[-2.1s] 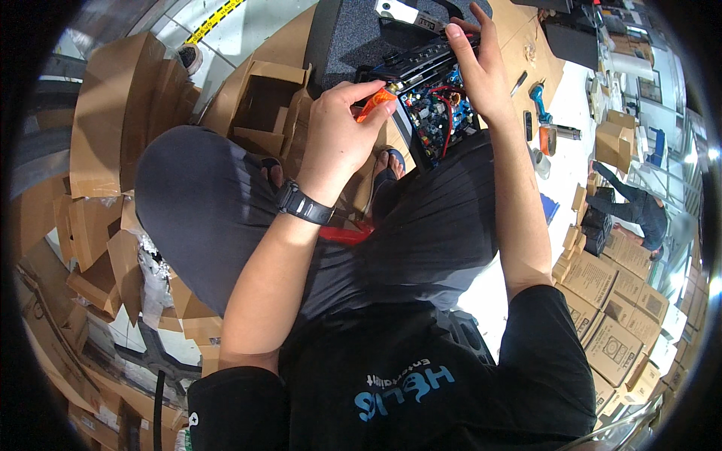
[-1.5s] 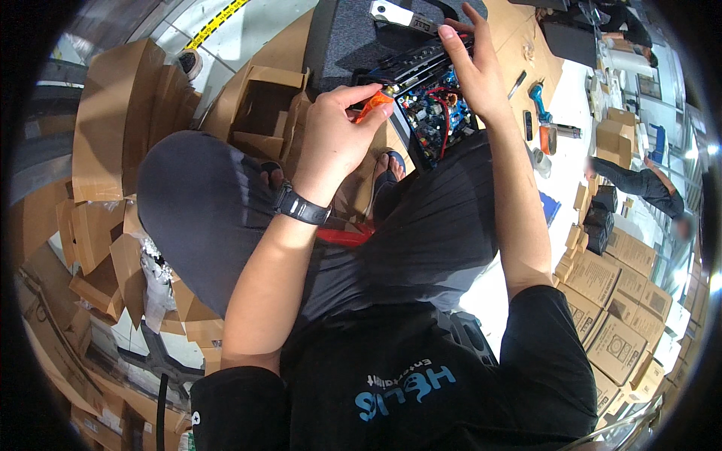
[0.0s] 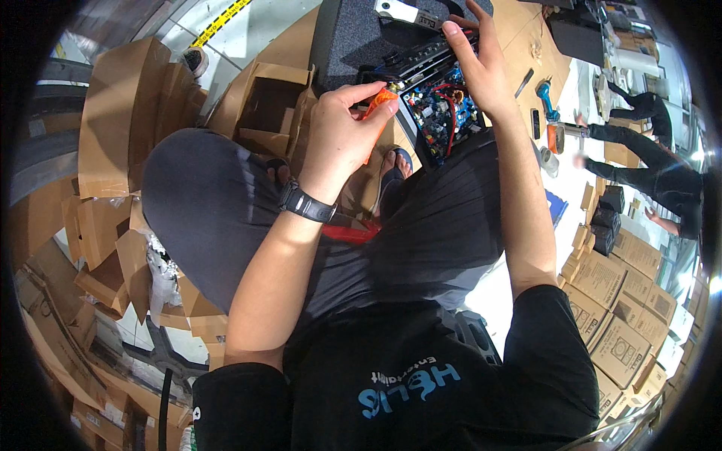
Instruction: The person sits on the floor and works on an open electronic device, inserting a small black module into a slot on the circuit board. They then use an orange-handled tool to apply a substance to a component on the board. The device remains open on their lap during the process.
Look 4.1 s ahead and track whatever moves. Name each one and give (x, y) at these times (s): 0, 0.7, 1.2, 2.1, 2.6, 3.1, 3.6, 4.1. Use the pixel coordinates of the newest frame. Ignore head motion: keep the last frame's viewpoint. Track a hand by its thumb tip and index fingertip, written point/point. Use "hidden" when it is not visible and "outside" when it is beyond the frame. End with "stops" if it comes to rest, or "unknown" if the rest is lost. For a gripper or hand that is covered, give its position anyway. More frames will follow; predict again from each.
orange glue tube: (379, 101) (373, 102) (372, 101) (273, 204) (318, 79) (343, 51) (346, 49) (87, 262)
left hand: (395, 105)/(384, 90) (389, 108)/(379, 89) (386, 108)/(377, 86) (257, 198)/(273, 174) (320, 64)/(318, 50) (346, 46)/(349, 29) (346, 44)/(353, 22) (75, 281)/(73, 238)
right hand: (448, 26)/(472, 5) (446, 27)/(470, 4) (445, 28)/(470, 4) (431, 37)/(458, 4) (383, 7)/outside (408, 25)/outside (412, 36)/outside (457, 14)/(460, 7)

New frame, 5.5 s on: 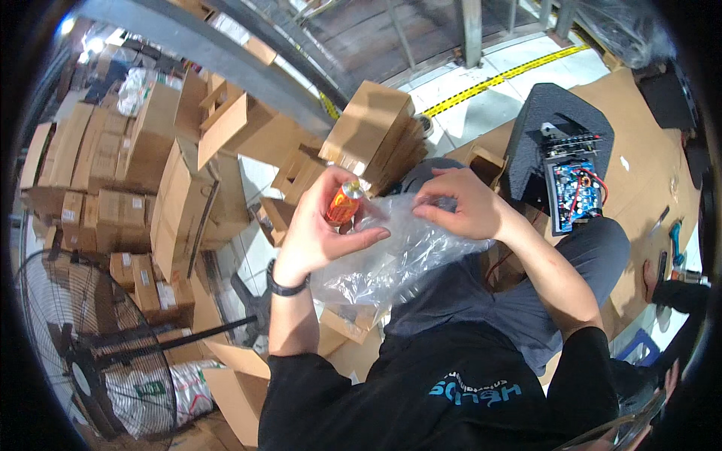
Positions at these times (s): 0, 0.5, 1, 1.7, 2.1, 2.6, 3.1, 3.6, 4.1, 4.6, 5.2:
orange glue tube: (344, 204) (456, 179) (478, 177) (475, 182) (459, 180) (447, 186) (421, 197) (416, 196) (431, 202) (427, 211) (420, 202)
clear plastic bag: (389, 257) (473, 194) (484, 195) (495, 215) (486, 211) (459, 212) (448, 202) (448, 200) (450, 222) (451, 231) (440, 226)
left hand: (381, 235)/(355, 189) (459, 189)/(456, 167) (476, 185)/(486, 168) (473, 188)/(484, 171) (458, 187)/(469, 171) (443, 194)/(453, 175) (417, 203)/(424, 184) (420, 204)/(416, 184) (434, 210)/(434, 191) (426, 215)/(433, 201) (419, 208)/(423, 193)
right hand: (423, 220)/(421, 201) (508, 179)/(500, 164) (513, 183)/(512, 170) (518, 190)/(510, 176) (505, 187)/(505, 179) (483, 189)/(486, 181) (480, 174)/(487, 169) (476, 175)/(472, 167) (468, 207)/(464, 191) (466, 213)/(466, 205) (459, 206)/(458, 197)

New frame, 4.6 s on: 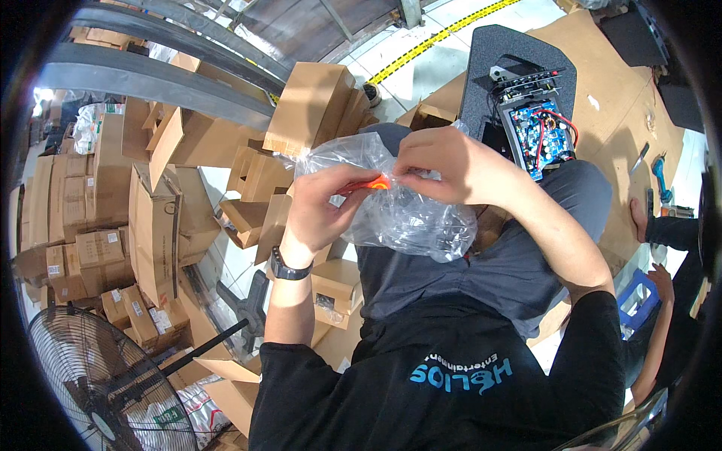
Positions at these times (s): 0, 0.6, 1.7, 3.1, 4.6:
orange glue tube: (368, 185) (358, 177) (321, 182) (321, 191) (254, 207)
clear plastic bag: (395, 203) (383, 199) (349, 165) (344, 195) (312, 240)
left hand: (368, 190)/(372, 173) (359, 183)/(360, 167) (320, 190)/(314, 174) (309, 202)/(312, 186) (264, 203)/(249, 199)
right hand: (408, 180)/(407, 171) (400, 173)/(397, 164) (363, 149)/(357, 132) (335, 178)/(339, 181) (323, 237)/(327, 233)

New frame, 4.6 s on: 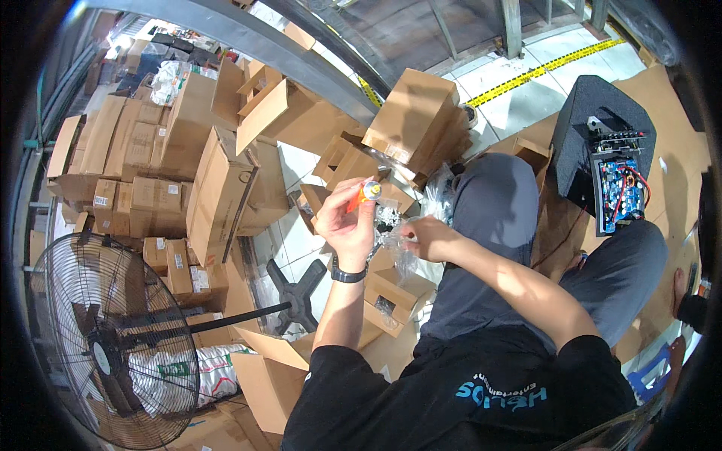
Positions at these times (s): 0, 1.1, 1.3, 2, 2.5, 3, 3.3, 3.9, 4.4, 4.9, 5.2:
orange glue tube: (361, 195) (387, 229) (400, 237) (302, 196) (414, 179) (402, 185) (400, 188) (397, 194) (394, 194) (389, 194) (395, 191)
clear plastic bag: (395, 242) (411, 244) (419, 247) (392, 206) (405, 165) (396, 177) (395, 180) (394, 200) (396, 196) stops
left hand: (372, 194)/(359, 186) (414, 240)/(385, 230) (414, 246)/(395, 235) (332, 183)/(312, 170) (415, 184)/(415, 174) (407, 187)/(407, 177) (412, 196)/(406, 182) (407, 201)/(403, 190) (403, 202)/(401, 191) (391, 201)/(396, 188) (401, 199)/(402, 186)
right hand: (406, 242)/(410, 240) (498, 180)/(495, 162) (473, 198)/(463, 175) (428, 179)/(436, 180) (448, 158)/(437, 158) (432, 177)/(428, 177) (431, 184)/(428, 182) (431, 192)/(429, 181) (431, 183)/(428, 176) (429, 190)/(416, 173) (426, 190)/(421, 180)

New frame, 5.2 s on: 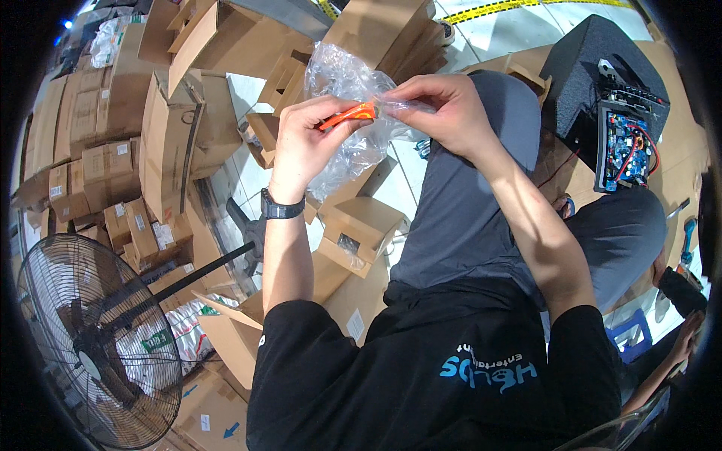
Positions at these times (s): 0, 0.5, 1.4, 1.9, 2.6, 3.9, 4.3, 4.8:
orange glue tube: (350, 115) (362, 114) (360, 108) (355, 114) (355, 123) (355, 120) (345, 120) (317, 128)
clear plastic bag: (352, 115) (367, 118) (362, 86) (365, 108) (368, 126) (360, 106) (355, 112) (358, 140)
left hand: (358, 124)/(359, 108) (371, 123)/(371, 111) (374, 116)/(372, 101) (370, 122)/(373, 110) (365, 131)/(368, 119) (363, 128)/(364, 115) (354, 127)/(355, 114) (332, 136)/(330, 119)
right hand: (392, 113)/(384, 100) (403, 104)/(401, 90) (411, 95)/(386, 67) (398, 107)/(389, 94) (396, 108)/(398, 95) (384, 108)/(389, 102) (372, 105)/(380, 98) (369, 132)/(377, 131)

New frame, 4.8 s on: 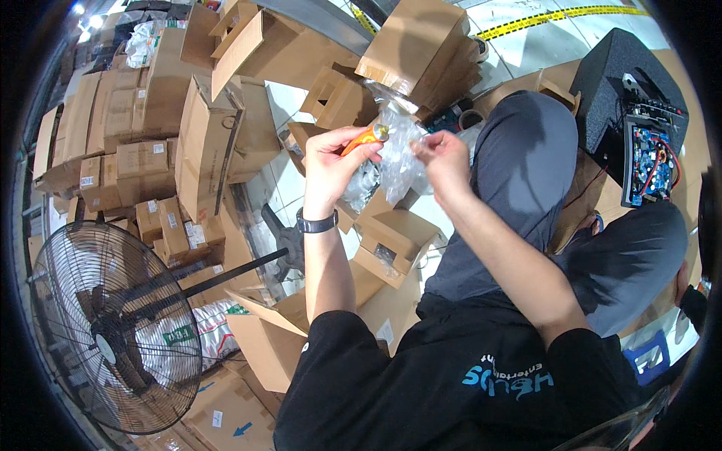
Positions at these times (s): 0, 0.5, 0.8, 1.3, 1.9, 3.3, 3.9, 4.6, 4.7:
orange glue tube: (363, 139) (361, 149) (376, 147) (376, 131) (380, 134) (377, 144) (330, 169) (593, 135) (604, 140)
clear plastic bag: (399, 152) (383, 191) (387, 156) (375, 80) (373, 96) (374, 112) (395, 163) (402, 162) (402, 162)
left hand: (377, 147)/(376, 130) (375, 158)/(375, 140) (388, 156)/(389, 140) (390, 134)/(388, 121) (393, 141)/(393, 131) (390, 154)/(392, 146) (334, 170)/(338, 158) (600, 144)/(595, 134) (613, 146)/(609, 135)
right hand: (410, 146)/(418, 144) (405, 187)/(405, 187) (407, 138)/(413, 138) (422, 121)/(409, 108) (412, 125)/(411, 117) (412, 131)/(412, 119) (397, 181)/(397, 178) (659, 170)/(659, 155) (667, 156)/(669, 144)

